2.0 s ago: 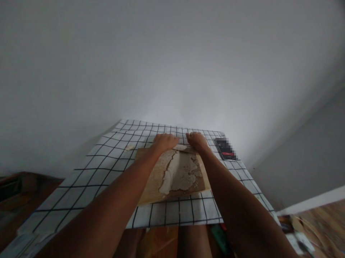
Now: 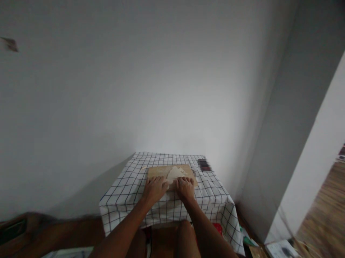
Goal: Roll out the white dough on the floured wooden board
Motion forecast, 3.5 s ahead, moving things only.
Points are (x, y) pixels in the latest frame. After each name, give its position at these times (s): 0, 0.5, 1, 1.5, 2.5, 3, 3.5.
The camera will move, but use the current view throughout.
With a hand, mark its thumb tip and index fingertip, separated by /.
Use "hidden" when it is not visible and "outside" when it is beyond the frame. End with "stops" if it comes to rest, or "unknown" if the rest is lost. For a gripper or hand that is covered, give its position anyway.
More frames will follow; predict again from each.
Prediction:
wooden rolling pin: (172, 183) (171, 187) (170, 188) (172, 183) (171, 172) stops
left hand: (167, 183)/(165, 182) (167, 188)/(165, 182) (166, 189)/(166, 182) (168, 182)/(167, 180) (169, 163)/(166, 166) (169, 155)/(164, 161) unknown
right hand: (177, 180)/(177, 182) (177, 183)/(177, 184) (177, 185)/(177, 184) (177, 179)/(177, 178) (176, 160)/(178, 164) (177, 158)/(178, 160) (176, 162)/(178, 163)

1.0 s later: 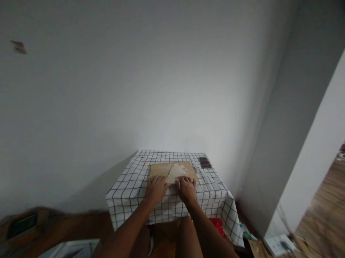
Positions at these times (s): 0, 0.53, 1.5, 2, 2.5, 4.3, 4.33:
wooden rolling pin: (172, 183) (174, 179) (173, 169) (172, 167) (172, 168) (176, 170) (175, 170)
left hand: (168, 184)/(168, 178) (170, 177)/(169, 176) (171, 160)/(168, 163) (171, 153)/(166, 159) unknown
right hand: (179, 181)/(178, 180) (178, 175)/(178, 174) (178, 157)/(180, 161) (178, 156)/(179, 158) (178, 159)/(179, 160) (177, 172)/(177, 171) (176, 172)/(177, 171)

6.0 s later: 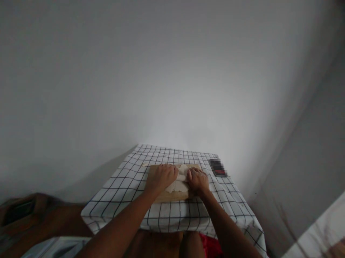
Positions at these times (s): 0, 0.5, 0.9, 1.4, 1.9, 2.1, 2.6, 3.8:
wooden rolling pin: (182, 178) (182, 167) (182, 166) (183, 168) (182, 176) (182, 181) (184, 194) (182, 188)
right hand: (189, 171)/(190, 173) (189, 160)/(190, 163) (187, 158)/(189, 160) (190, 164)/(188, 163) (190, 174)/(189, 169) (189, 182)/(190, 173) (189, 191)/(191, 183) (189, 180)/(188, 178)

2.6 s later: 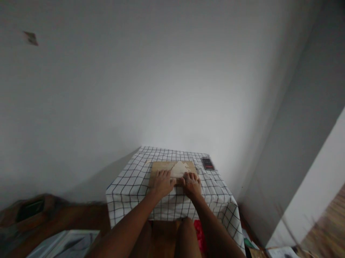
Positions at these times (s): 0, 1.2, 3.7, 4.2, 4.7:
wooden rolling pin: (179, 181) (177, 177) (176, 166) (177, 169) (178, 173)
left hand: (174, 179)/(172, 173) (174, 170)/(173, 169) unknown
right hand: (183, 178)/(184, 174) (183, 171)/(182, 170) (183, 159)/(185, 160) (184, 165)/(184, 165) (184, 170)/(185, 167)

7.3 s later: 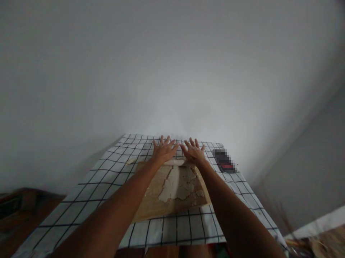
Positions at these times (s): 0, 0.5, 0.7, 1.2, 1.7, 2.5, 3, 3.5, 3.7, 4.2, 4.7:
wooden rolling pin: (177, 163) (178, 162) (178, 163) (180, 171) (180, 191) (180, 215) (181, 199) (179, 178) (180, 169) (181, 161) (180, 162)
left hand: (178, 145)/(175, 141) (178, 146)/(175, 142) (178, 149)/(175, 145) (176, 164)/(174, 158) (174, 188)/(175, 172) (172, 229)/(173, 199) (178, 203)/(174, 181) (179, 171)/(176, 164) (178, 161)/(176, 157) (182, 145)/(176, 150) (178, 150)/(174, 153)
right hand: (181, 145)/(184, 141) (181, 144)/(184, 141) (182, 147)/(185, 144) (187, 163)/(188, 157) (188, 186)/(192, 174) (186, 222)/(194, 195) (184, 200)/(193, 181) (185, 173)/(186, 164) (184, 161)/(184, 155) (186, 143)/(186, 144) (187, 153)/(188, 153)

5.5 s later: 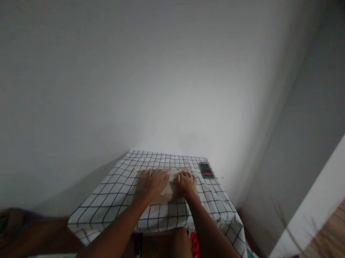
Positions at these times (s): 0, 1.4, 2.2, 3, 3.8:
wooden rolling pin: (172, 179) (168, 199) (172, 185) (172, 171) (172, 171)
left hand: (167, 175)/(169, 173) (164, 206)/(164, 190) (170, 182)/(168, 173) (173, 161)/(170, 159) unknown
right hand: (179, 175)/(179, 175) (172, 204)/(178, 189) (174, 179)/(178, 172) (174, 160)/(178, 157) (175, 163)/(179, 160)

